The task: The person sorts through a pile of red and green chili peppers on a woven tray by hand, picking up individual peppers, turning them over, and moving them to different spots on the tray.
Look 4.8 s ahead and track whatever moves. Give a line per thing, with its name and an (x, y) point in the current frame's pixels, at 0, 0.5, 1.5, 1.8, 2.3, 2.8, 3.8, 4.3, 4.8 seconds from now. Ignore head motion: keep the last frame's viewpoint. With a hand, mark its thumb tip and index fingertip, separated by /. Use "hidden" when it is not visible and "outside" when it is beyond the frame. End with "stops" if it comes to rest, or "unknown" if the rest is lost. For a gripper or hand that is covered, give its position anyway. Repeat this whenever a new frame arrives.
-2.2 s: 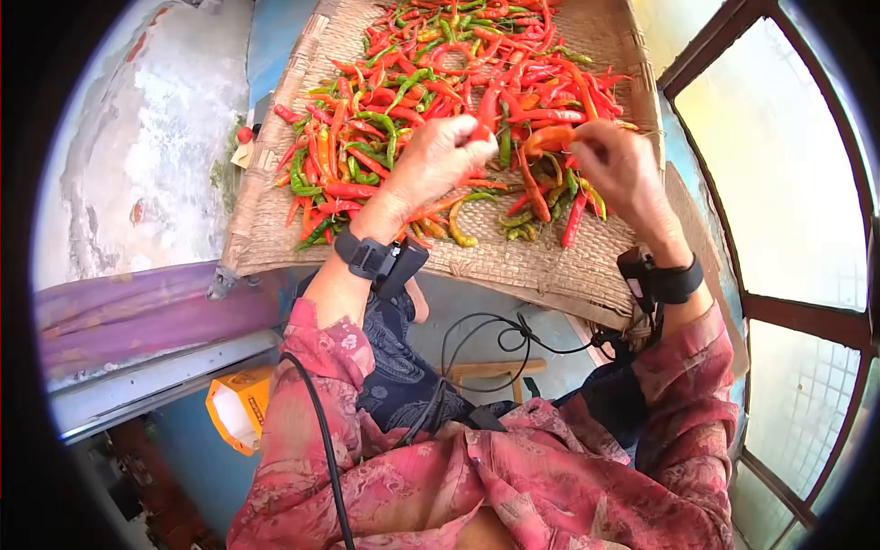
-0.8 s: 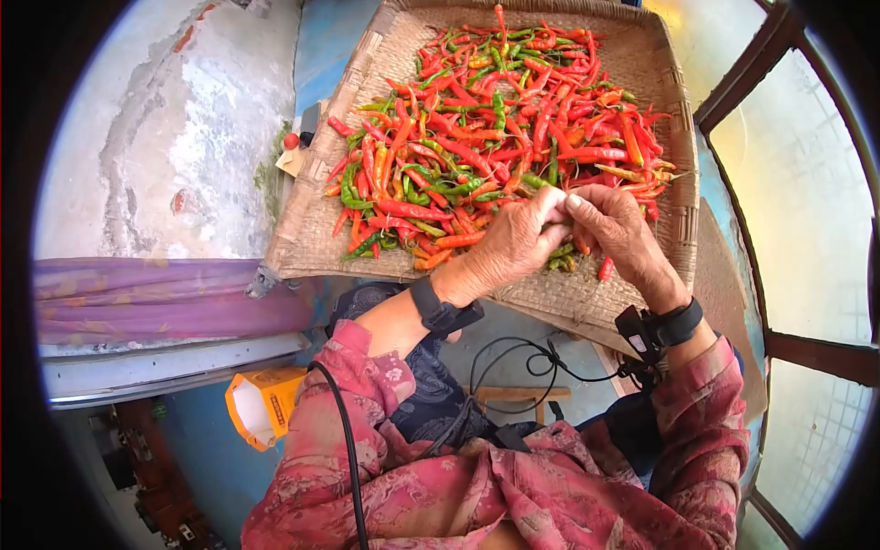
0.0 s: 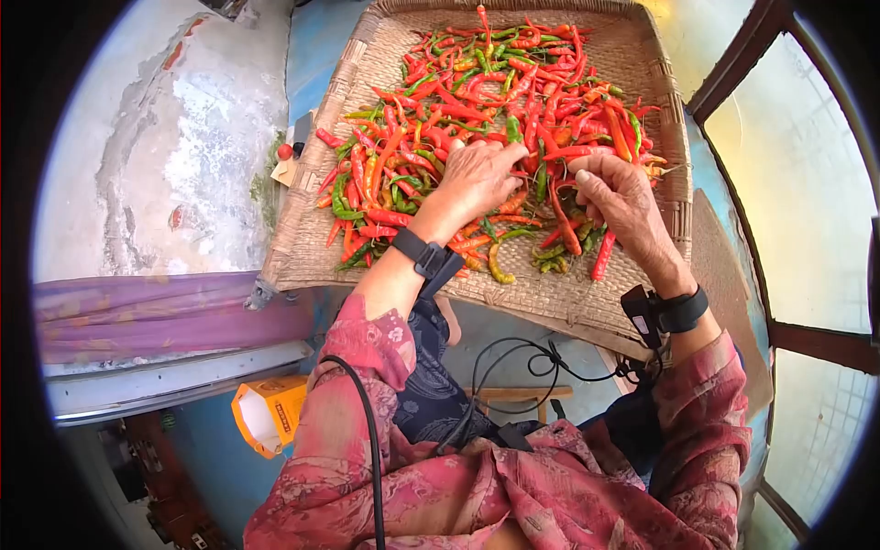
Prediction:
curved green chili: hidden (502, 98) (551, 172) (464, 118) (588, 161) hidden hidden hidden hidden
light green chili: hidden (485, 83) (564, 186) (575, 154) hidden hidden hidden hidden hidden
slender orange chili: hidden hidden (499, 252) (461, 206) (516, 264) (516, 224) (526, 136) hidden hidden
long red chili: hidden (511, 207) (538, 268) stops
large red chili: hidden hidden hidden hidden hidden hidden (540, 180) (552, 157) (565, 128)
left hand: (514, 183)/(517, 152) (481, 118)/(484, 120) (540, 169)/(553, 162) (451, 110)/(474, 106) (568, 195)/(557, 196) (494, 126)/(514, 141) (536, 191)/(530, 170) (473, 143)/(472, 141) (540, 156)/(542, 144)
right hand: (581, 172)/(570, 169) (555, 191)/(552, 185) (560, 207)/(557, 170) (586, 194)/(585, 191) (569, 172)/(566, 182) (524, 212)/(531, 223) (574, 189)/(567, 187) (578, 201)/(594, 208) (573, 178)/(567, 194)

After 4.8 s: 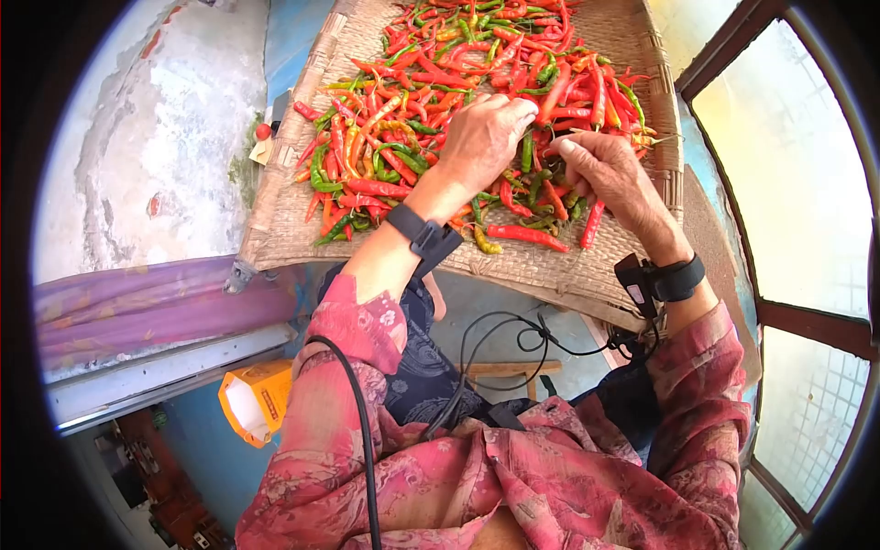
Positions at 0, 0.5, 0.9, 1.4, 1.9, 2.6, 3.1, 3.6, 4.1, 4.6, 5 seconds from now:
small bunch of red chilies: hidden hidden (516, 120) (527, 159) (533, 159) (510, 132) (456, 102) (533, 149) hidden hidden hidden
curved red chili: hidden hidden hidden hidden (581, 110) (593, 116) (640, 96) hidden hidden hidden hidden
handful of red chilies: hidden hidden hidden hidden hidden hidden hidden hidden hidden (438, 80) (499, 101)
small orange chili: hidden hidden hidden hidden hidden hidden hidden hidden hidden (445, 119) (503, 152)
left hand: (528, 120)/(530, 108) (541, 182)/(555, 159) (516, 139)/(513, 119) (529, 139)/(529, 134) (533, 140)/(540, 155) (512, 129)/(518, 131) (455, 98)/(467, 103) (547, 160)/(537, 171) (494, 164)/(482, 117) (455, 76)/(447, 63) (527, 110)/(518, 95)
right hand: (563, 141)/(556, 158) (596, 102)/(584, 121) (574, 131)/(563, 137) (552, 140)/(534, 141) (573, 120)/(574, 134) (584, 120)/(586, 122) (619, 100)/(614, 99) (552, 131)/(549, 127) (543, 205)/(535, 179) (538, 181)/(532, 159) (538, 151)/(548, 150)

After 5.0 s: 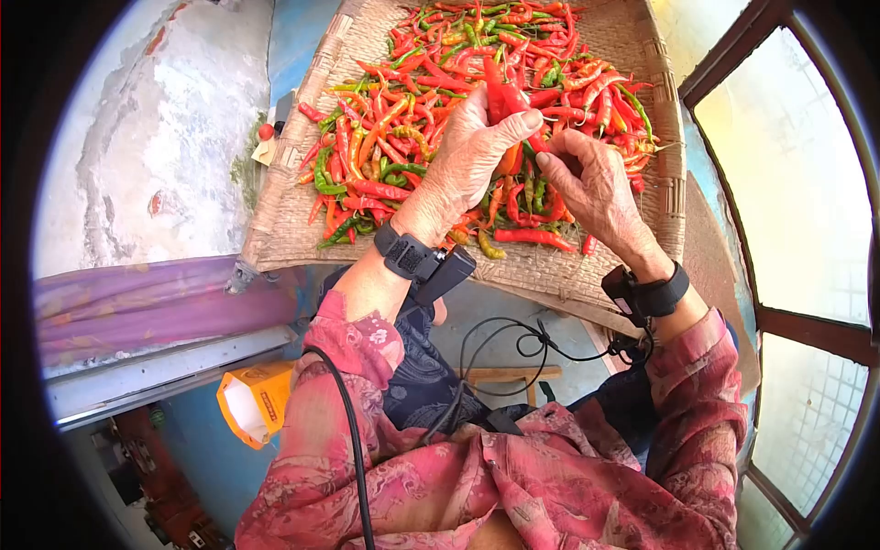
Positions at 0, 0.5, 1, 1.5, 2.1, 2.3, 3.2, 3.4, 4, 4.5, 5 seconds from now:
handful of red chilies: (506, 107) (470, 99) (466, 113) (509, 116) (510, 126) (509, 121) (541, 117) (601, 69) hidden hidden hidden
short dark green chili: hidden (520, 124) (601, 95) (611, 83) (611, 83) (611, 83) (611, 83) hidden hidden hidden hidden
small orange chili: (509, 158) (483, 140) (482, 139) (548, 124) (587, 89) hidden hidden hidden hidden hidden hidden
long green chili: hidden hidden hidden hidden hidden hidden (488, 178) (502, 161) (562, 119) (602, 81) (602, 81)
yellow-orange chili: hidden hidden hidden hidden hidden hidden (505, 106) (505, 106) (513, 99) (520, 93) (595, 120)
left hand: (534, 117)/(525, 102) (484, 86)/(485, 80) (461, 91)/(472, 93) (527, 119)/(538, 117) (529, 122)/(536, 127) (536, 128)/(541, 135) (477, 91)/(480, 95) (501, 168)/(487, 155) (534, 140)/(525, 130) (527, 140)/(519, 140) (537, 146)/(544, 146)
right hand: (544, 158)/(553, 157) (559, 122)/(568, 99) (590, 103)/(611, 71) (549, 150)/(553, 140) (571, 112)/(591, 87) (544, 144)/(549, 137) (556, 153)/(562, 169) (617, 86)/(610, 81) (587, 108)/(586, 108) (589, 126)/(579, 119) (604, 105)/(591, 117)

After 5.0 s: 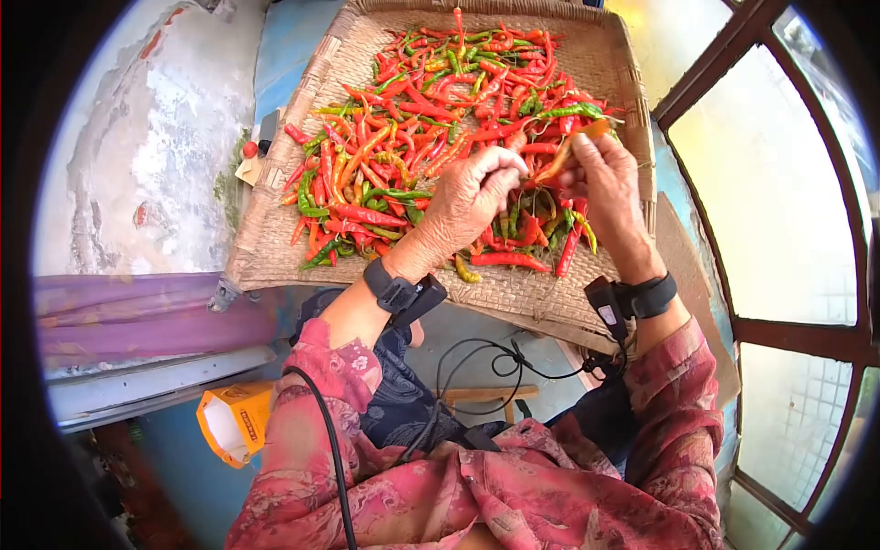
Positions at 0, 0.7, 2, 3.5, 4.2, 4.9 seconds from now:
handful of mixed chilies: hidden hidden hidden (472, 121) (446, 127) (454, 135)
olive yellow chili: hidden hidden hidden hidden (472, 178) (477, 157)
left hand: (514, 175)/(520, 174) (494, 169)/(492, 173) (448, 189)/(445, 185) (487, 153)/(481, 148) (460, 121)/(466, 135) (474, 137)/(480, 136)
right hand: (578, 135)/(565, 146) (540, 207)/(546, 212) (520, 195)/(512, 194) (519, 180)/(513, 178) (555, 134)/(551, 127) (584, 116)/(574, 118)

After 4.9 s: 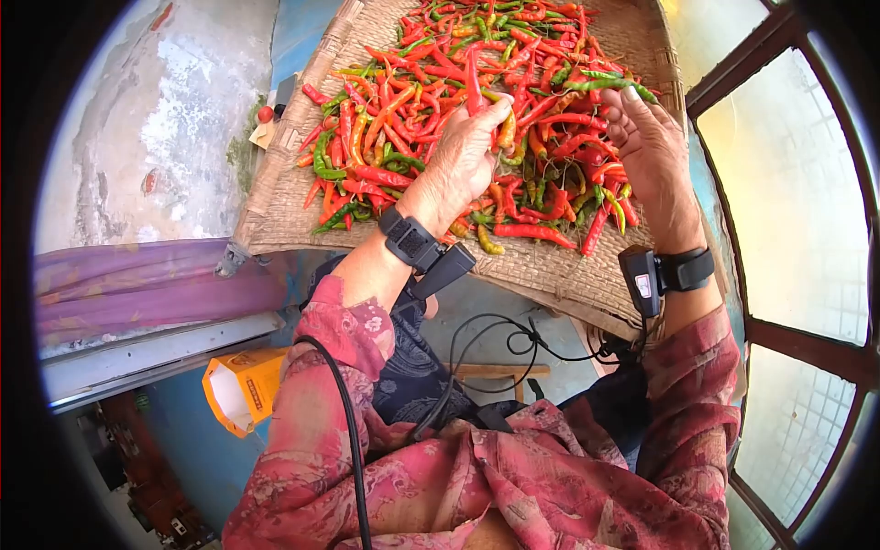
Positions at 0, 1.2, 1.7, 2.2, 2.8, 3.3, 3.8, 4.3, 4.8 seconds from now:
handful of mixed chilies: (484, 99) (479, 110) (469, 96) (440, 89) (529, 139) hidden hidden hidden hidden
olive yellow chili: (506, 124) (507, 151) (560, 97) (574, 87) hidden hidden hidden hidden hidden
tapered orange chili: hidden (476, 104) (492, 104) (527, 151) (581, 79) stops
left hand: (506, 102)/(512, 102) (468, 85)/(498, 80) (489, 93)/(516, 84) (470, 88)/(489, 90) (520, 115)/(551, 128) (520, 158)/(500, 156) (554, 203)/(551, 194) (515, 146)/(502, 125) (528, 142)/(538, 160)
right hand: (623, 90)/(612, 91) (516, 180)/(521, 164) (593, 105)/(587, 91) (543, 191)/(556, 198) (526, 182)/(539, 184) (583, 124)/(574, 123) (543, 161)/(554, 169) (578, 127)/(568, 124) (529, 169)/(536, 164)

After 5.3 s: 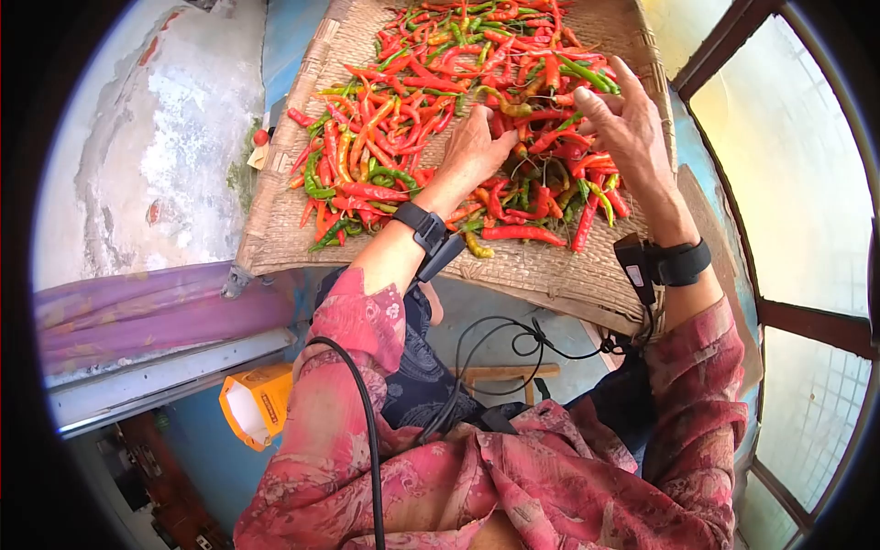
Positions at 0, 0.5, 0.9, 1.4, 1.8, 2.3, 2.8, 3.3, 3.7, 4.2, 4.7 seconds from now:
straight green chili: (584, 74) (559, 76) stops
pointed orange chili: hidden (496, 162) (523, 151) (589, 55) (601, 51) stops
plump red chili: hidden (499, 128) (494, 125) (467, 94) (560, 108) (598, 71) hidden hidden hidden hidden hidden
large red chili: hidden hidden hidden hidden (502, 144) (495, 116) (505, 124) hidden hidden hidden hidden
bunch of red and green chilies: hidden hidden hidden hidden hidden hidden hidden hidden (449, 99) (510, 125) (465, 158)
thick red chili: hidden hidden hidden hidden hidden hidden hidden hidden hidden (520, 122) (522, 168)
left hand: (513, 132)/(493, 114) (505, 151)/(501, 151) (515, 157)/(513, 146) (479, 118)/(489, 117) (502, 130)/(504, 143) (498, 131)/(498, 122) (445, 97)/(450, 102) (485, 214)/(509, 188) (469, 101)/(467, 97) (515, 131)/(526, 129) (453, 110)/(471, 115)
right hand: (577, 90)/(605, 68) (546, 133)/(544, 131) (505, 158)/(515, 167) (580, 75)/(557, 93) (545, 117)/(547, 142) (533, 124)/(530, 131) (530, 165)/(543, 180) (553, 120)/(549, 116) (551, 128)/(547, 126) (505, 164)/(508, 159) (534, 210)/(545, 210)

